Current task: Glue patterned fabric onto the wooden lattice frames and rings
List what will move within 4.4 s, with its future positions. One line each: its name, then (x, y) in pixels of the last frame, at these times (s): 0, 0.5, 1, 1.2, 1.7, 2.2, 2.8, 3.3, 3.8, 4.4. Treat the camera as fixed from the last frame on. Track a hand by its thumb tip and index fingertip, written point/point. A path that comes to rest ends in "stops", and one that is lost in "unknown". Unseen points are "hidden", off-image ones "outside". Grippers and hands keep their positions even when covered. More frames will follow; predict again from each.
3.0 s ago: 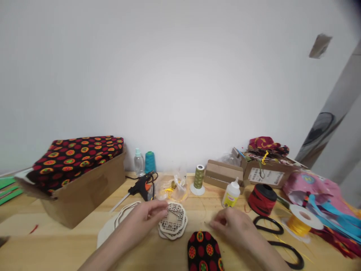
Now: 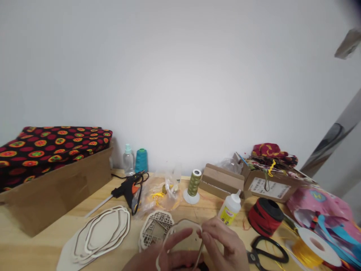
scalloped wooden ring: (180, 247) (172, 233) (177, 238) (182, 244) (180, 260) (166, 236) (165, 226) (162, 223) (168, 239) (168, 246)
glue bottle with yellow label: (230, 209) (230, 209) (230, 209) (230, 209) (230, 209) (230, 209) (230, 205) (223, 202) (232, 205) (224, 203)
black scissors: (262, 258) (262, 258) (262, 258) (262, 258) (262, 258) (254, 254) (274, 267) stops

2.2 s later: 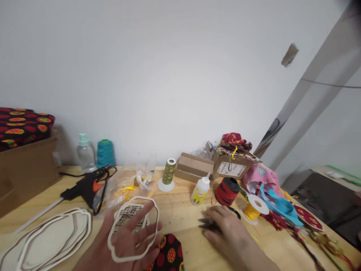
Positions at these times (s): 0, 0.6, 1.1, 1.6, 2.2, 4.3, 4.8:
scalloped wooden ring: (133, 229) (136, 219) (134, 216) (143, 228) (146, 234) hidden hidden
glue bottle with yellow label: (200, 190) (200, 188) (193, 186) (201, 188) (193, 186) (189, 189) (190, 186)
black scissors: (217, 224) (228, 225) stops
left hand: (121, 206)/(153, 204) (114, 207)/(140, 195) (113, 205)/(143, 196) (126, 220)/(146, 200) (130, 220)/(153, 209) unknown
right hand: (208, 230)/(203, 216) (194, 198)/(200, 181) (197, 187)/(194, 172) (209, 183)/(205, 179) (182, 188)/(190, 176) (195, 183)/(187, 183) (194, 182)/(188, 181)

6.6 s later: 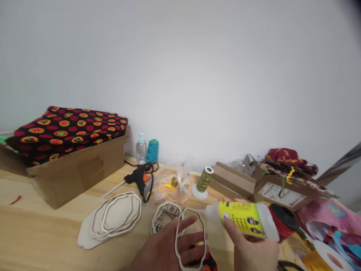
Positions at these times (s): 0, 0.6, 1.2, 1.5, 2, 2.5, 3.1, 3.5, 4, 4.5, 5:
right hand: (223, 214)/(235, 200) (223, 213)/(228, 215) (222, 213)/(228, 215) (222, 213)/(229, 213) (223, 212)/(231, 207) (225, 211)/(233, 206) (223, 211)/(236, 205) (224, 210)/(234, 211) (225, 212)/(234, 214) (226, 212)/(235, 214) (226, 213)/(237, 214)

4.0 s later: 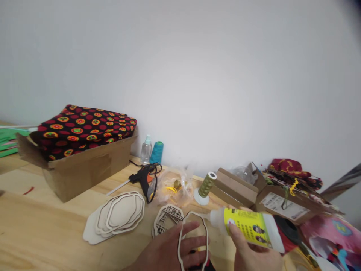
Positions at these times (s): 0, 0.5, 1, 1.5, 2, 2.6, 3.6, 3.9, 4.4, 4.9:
scalloped wooden ring: (193, 244) (194, 245) (193, 245) (194, 245) (195, 245) (195, 247) (196, 247) (191, 239) (186, 233) (191, 241)
glue bottle with yellow label: (246, 227) (249, 228) (249, 228) (255, 229) (251, 231) (250, 232) (246, 240) (262, 223) (264, 245) (258, 245)
left hand: (181, 222)/(199, 222) (183, 223)/(199, 223) (184, 224)/(199, 224) (184, 225)/(200, 224) (184, 227)/(200, 225) (185, 228)/(201, 226) (183, 226)/(200, 230) (179, 216)/(201, 221) (174, 216)/(195, 209) (179, 223)/(198, 213)
right hand: (229, 219)/(236, 221) (229, 219)/(238, 221) (229, 219)/(240, 221) (233, 219)/(244, 218) (232, 219)/(242, 213) (234, 219)/(238, 216) (224, 227)/(236, 216) (254, 220)/(253, 204) (239, 233)/(258, 219) (232, 234)/(253, 219)

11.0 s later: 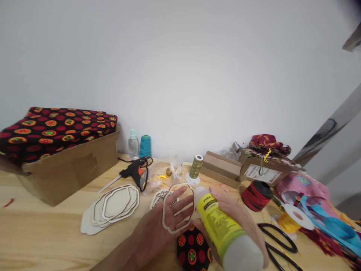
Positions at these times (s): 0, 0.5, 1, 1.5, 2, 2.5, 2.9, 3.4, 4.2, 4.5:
scalloped wooden ring: (179, 209) (180, 209) (182, 211) (183, 211) (185, 213) stops
glue bottle with yellow label: (225, 228) (231, 212) (236, 223) (238, 208) (232, 204) (230, 208) (230, 207) (229, 204) (226, 204) (225, 205)
left hand: (165, 199)/(185, 188) (169, 200)/(186, 189) (170, 200)/(187, 190) (173, 198)/(190, 196) (174, 196)/(192, 198) (174, 197)/(191, 200) stops
right hand: (205, 215)/(220, 203) (206, 211)/(222, 195) (209, 211)/(223, 199) (217, 201)/(230, 185) (213, 199)/(228, 189) (209, 203)/(224, 187) (209, 202)/(222, 187) (211, 198)/(220, 190) (207, 199)/(218, 192) (205, 203)/(218, 197)

